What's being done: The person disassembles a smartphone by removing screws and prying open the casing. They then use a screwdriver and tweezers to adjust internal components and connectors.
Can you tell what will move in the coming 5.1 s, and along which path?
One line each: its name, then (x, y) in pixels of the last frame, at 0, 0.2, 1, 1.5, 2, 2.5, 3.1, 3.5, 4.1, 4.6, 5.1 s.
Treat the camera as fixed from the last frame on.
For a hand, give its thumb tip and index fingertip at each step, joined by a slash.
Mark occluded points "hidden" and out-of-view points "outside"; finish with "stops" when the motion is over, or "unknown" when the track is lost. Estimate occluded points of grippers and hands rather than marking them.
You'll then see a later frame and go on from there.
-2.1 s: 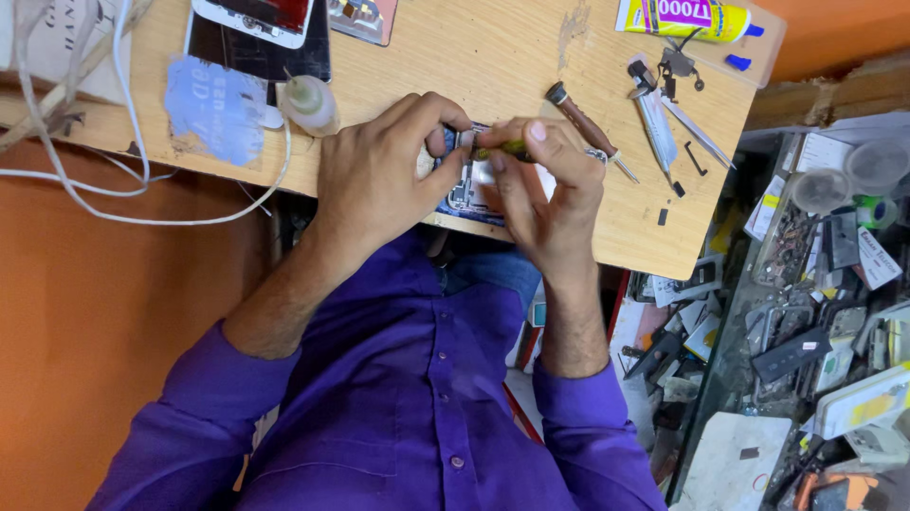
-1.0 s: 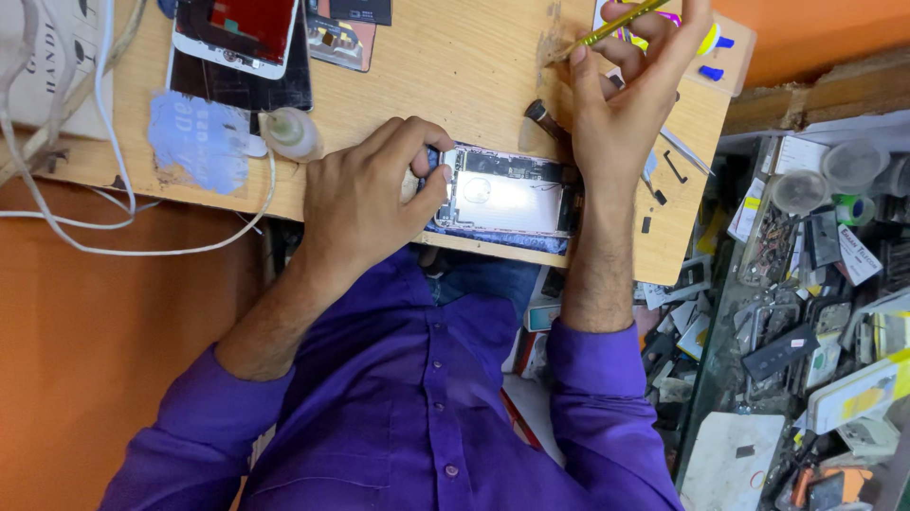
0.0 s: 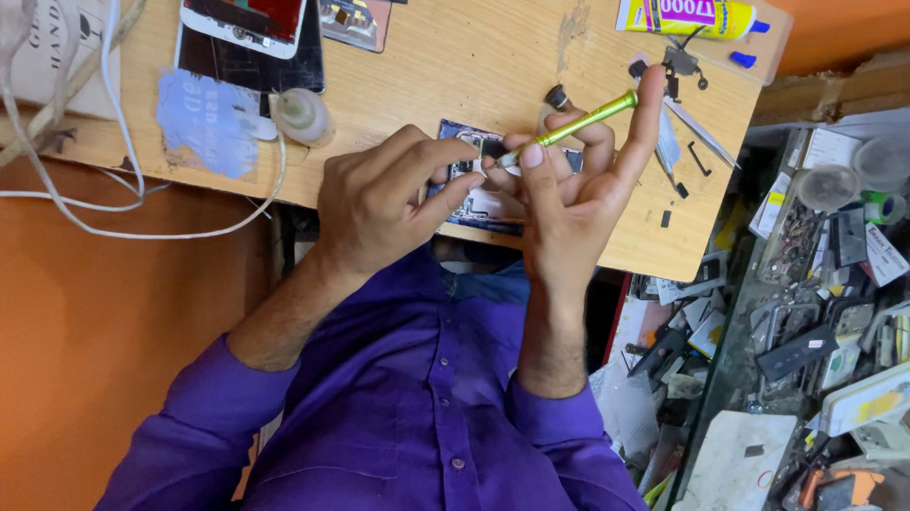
green metal screwdriver: (566, 131) (561, 130) (568, 143) (572, 147) (530, 103) (515, 101) (485, 100) (497, 109) (528, 88) (713, 69) (676, 84)
left hand: (481, 180)/(468, 151) (478, 179)/(475, 160) (485, 185)/(470, 168) (487, 196)/(470, 150) (461, 160)/(456, 136) (464, 160)/(455, 136) (463, 158)/(454, 134) (462, 156)/(452, 135) (460, 180)/(470, 156) (458, 161)/(466, 142) (452, 154)/(461, 136)
right hand: (529, 147)/(663, 86) (524, 151)/(652, 100) (529, 161)/(654, 126) (534, 159)/(668, 131) (513, 130)/(618, 69) (506, 134)/(587, 83) (491, 119)/(535, 68) (494, 124)/(553, 74) (493, 125)/(545, 65) (696, 105)/(703, 67) (655, 159)/(671, 146)

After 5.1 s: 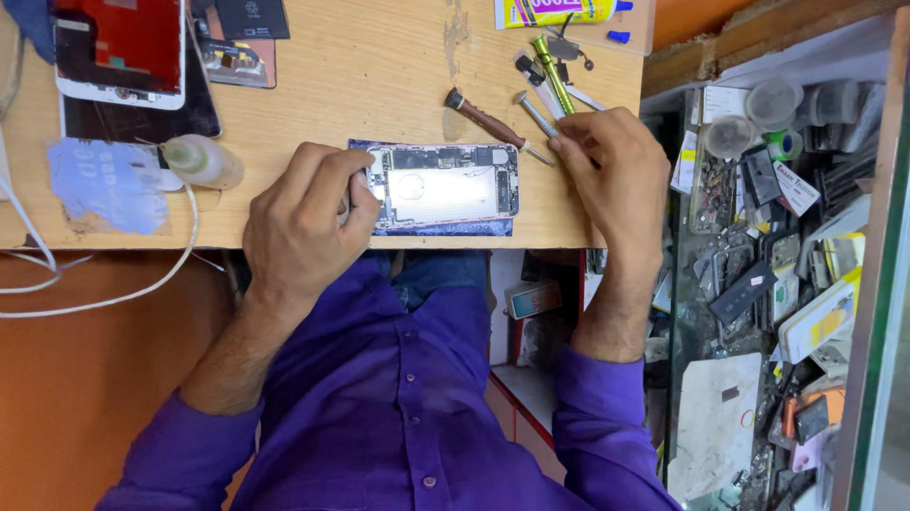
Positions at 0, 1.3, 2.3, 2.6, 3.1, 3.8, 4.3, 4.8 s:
brown screwdriver with black cap: (493, 125) (448, 120) (415, 154) (369, 165) (368, 172) (449, 124) (432, 124) (368, 129)
left hand: (359, 178)/(361, 160) (373, 184)/(363, 155) (372, 183)/(365, 157) (378, 189)/(364, 157) (370, 184)/(362, 155) stops
right hand: (559, 142)/(570, 127) (434, 151)/(532, 79) (417, 175)/(478, 126) (389, 186)/(406, 150) (376, 180)/(415, 139) (434, 145)/(531, 97) (420, 147)/(499, 95) (380, 144)/(417, 85)

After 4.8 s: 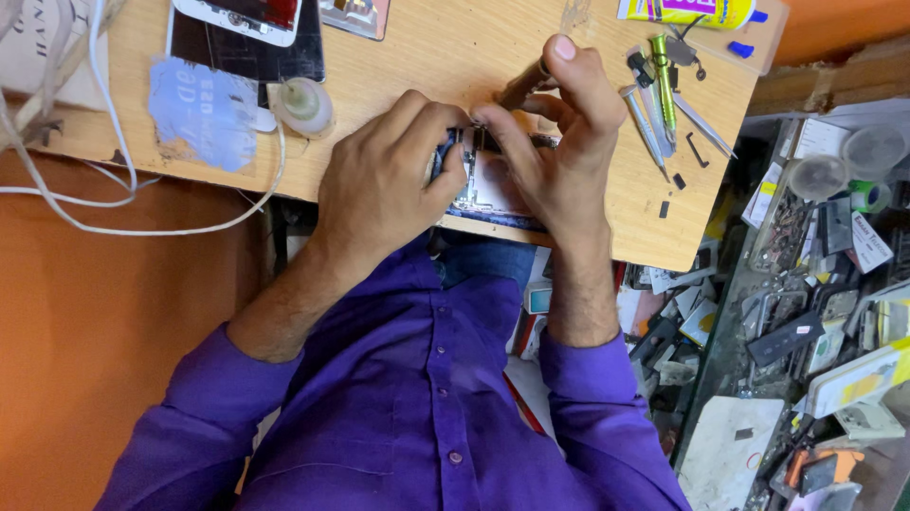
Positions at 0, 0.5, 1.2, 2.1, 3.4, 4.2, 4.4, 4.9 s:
brown screwdriver with black cap: (522, 87) (532, 99) (545, 95) (694, 171) (687, 169) (687, 168) (687, 170) (698, 167)
left hand: (462, 149)/(454, 123) (461, 144)/(454, 121) (457, 150)/(459, 120) (489, 192)/(477, 153) outside (542, 149)/(538, 133) (538, 151)/(540, 135) (519, 152)/(524, 132)
right hand: (487, 111)/(565, 53) (491, 120)/(577, 72) (521, 116)/(602, 73) (688, 170)/(764, 148) (686, 168)/(761, 139) (686, 169)/(758, 142) (684, 169)/(755, 145) (701, 172)/(771, 153)

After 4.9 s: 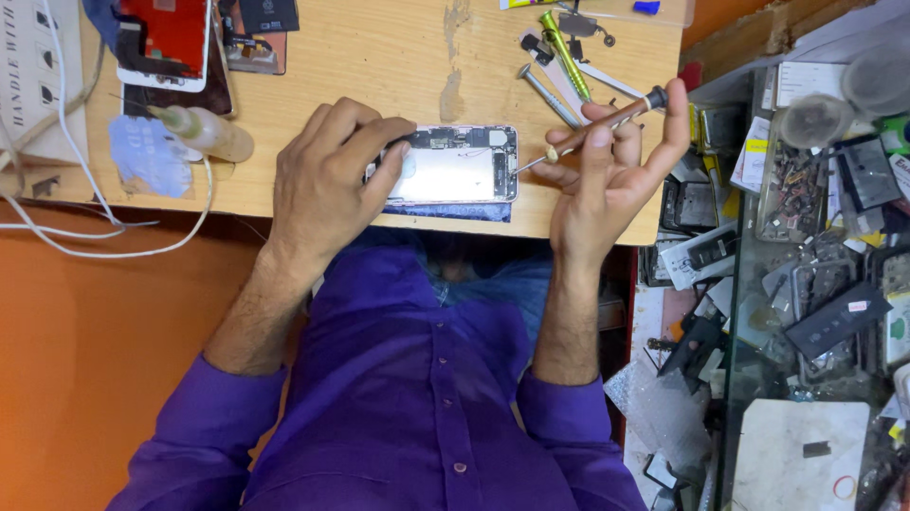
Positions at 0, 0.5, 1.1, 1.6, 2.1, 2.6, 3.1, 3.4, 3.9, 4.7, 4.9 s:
brown screwdriver with black cap: (601, 129) (589, 132) (591, 130) (590, 130) (594, 131) (503, 81) (481, 94) (477, 95) (415, 112) (510, 88) (505, 90)
left hand: (408, 152)/(406, 133) (414, 168)/(420, 143) (419, 168)/(423, 136) (420, 168)/(422, 144) (421, 170)/(420, 140) (414, 207)/(402, 145) (408, 198)/(392, 141) stops
right hand: (597, 132)/(676, 97) (589, 129)/(666, 91) (587, 129)/(665, 90) (587, 130)/(665, 89) (588, 129)/(668, 95) (476, 121)/(576, 57) (459, 118)/(539, 58) (457, 118)/(531, 61) (423, 134)/(402, 86) (478, 108)/(582, 65) (469, 113)/(577, 63)

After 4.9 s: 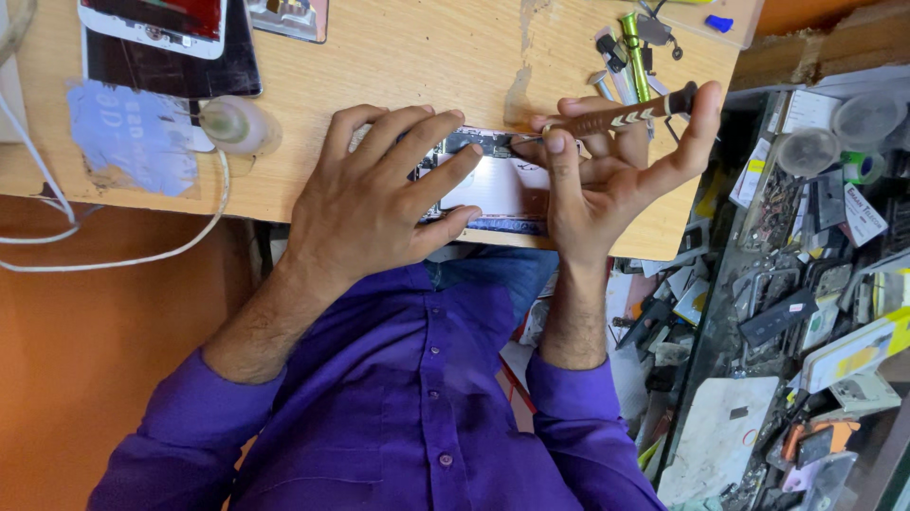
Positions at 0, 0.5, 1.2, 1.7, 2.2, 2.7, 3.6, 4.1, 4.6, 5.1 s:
brown screwdriver with black cap: (613, 119) (593, 125) (595, 128) (591, 126) (598, 124) (597, 123) (595, 124) (587, 133) (580, 135) (557, 140)
right hand: (560, 132)/(707, 114) (544, 135)/(677, 112) (547, 137)/(679, 115) (544, 138)/(671, 113) (548, 134)/(684, 113) (547, 136)/(680, 113) (547, 135)/(676, 109) (540, 140)/(658, 123) (538, 141)/(653, 123) (511, 147)/(603, 141)

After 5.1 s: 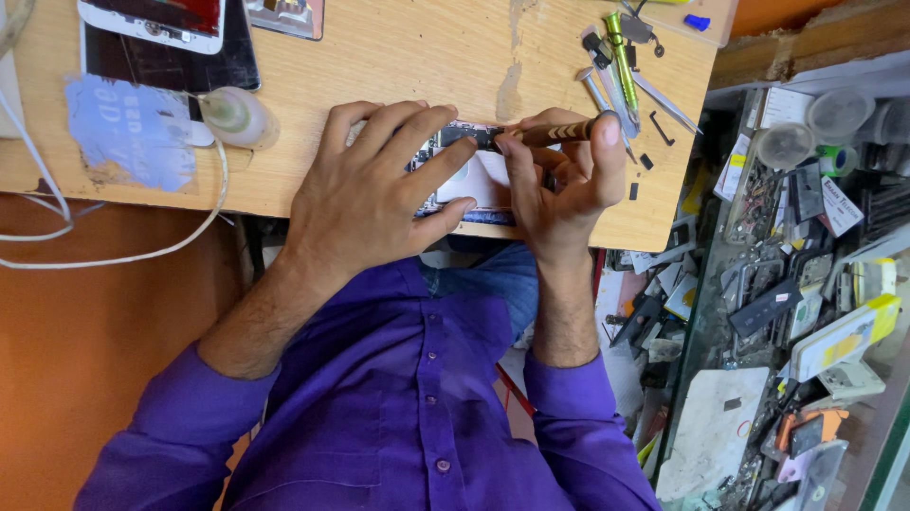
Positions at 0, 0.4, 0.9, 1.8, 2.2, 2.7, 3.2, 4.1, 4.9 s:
brown screwdriver with black cap: (553, 133) (553, 134) (557, 131) (563, 127) (543, 133) (552, 137) (564, 138) (545, 131) (534, 135)
right hand: (506, 142)/(600, 133) (511, 141)/(601, 129) (517, 138)/(613, 128) (513, 131)/(625, 118) (507, 139)/(587, 118) (505, 136)/(600, 131) (524, 141)/(616, 130) (509, 140)/(585, 124) (502, 139)/(571, 127)

